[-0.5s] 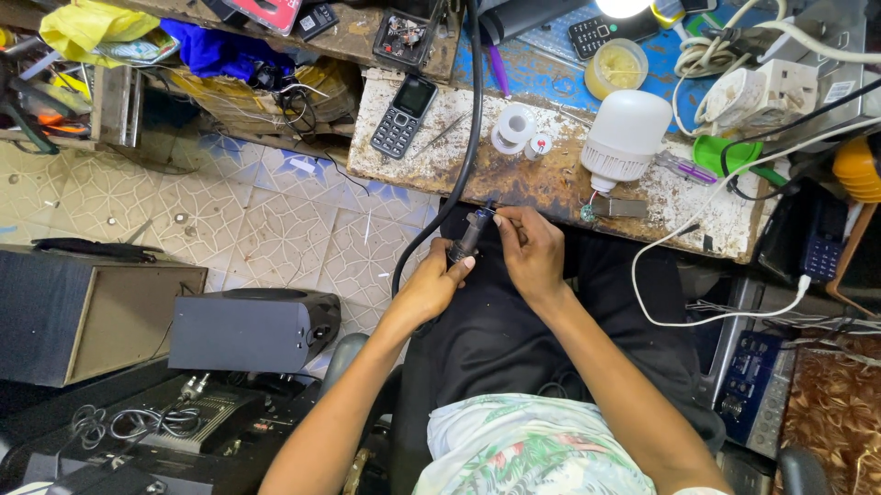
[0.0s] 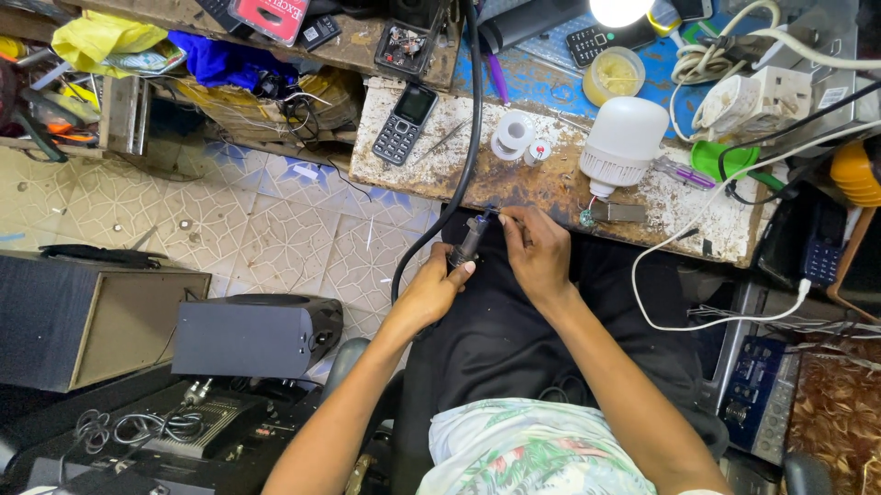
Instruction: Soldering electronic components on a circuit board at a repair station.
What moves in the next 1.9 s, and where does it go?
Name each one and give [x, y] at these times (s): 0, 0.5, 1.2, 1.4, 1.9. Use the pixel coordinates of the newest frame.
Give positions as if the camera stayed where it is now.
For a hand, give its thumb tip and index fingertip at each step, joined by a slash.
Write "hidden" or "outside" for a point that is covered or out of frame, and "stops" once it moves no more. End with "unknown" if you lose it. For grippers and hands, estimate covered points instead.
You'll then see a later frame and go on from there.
right hand: [504, 216]/[502, 212] [507, 217]/[507, 215] [515, 214]/[515, 212] [514, 227]/[515, 227] [523, 226]/[524, 225]

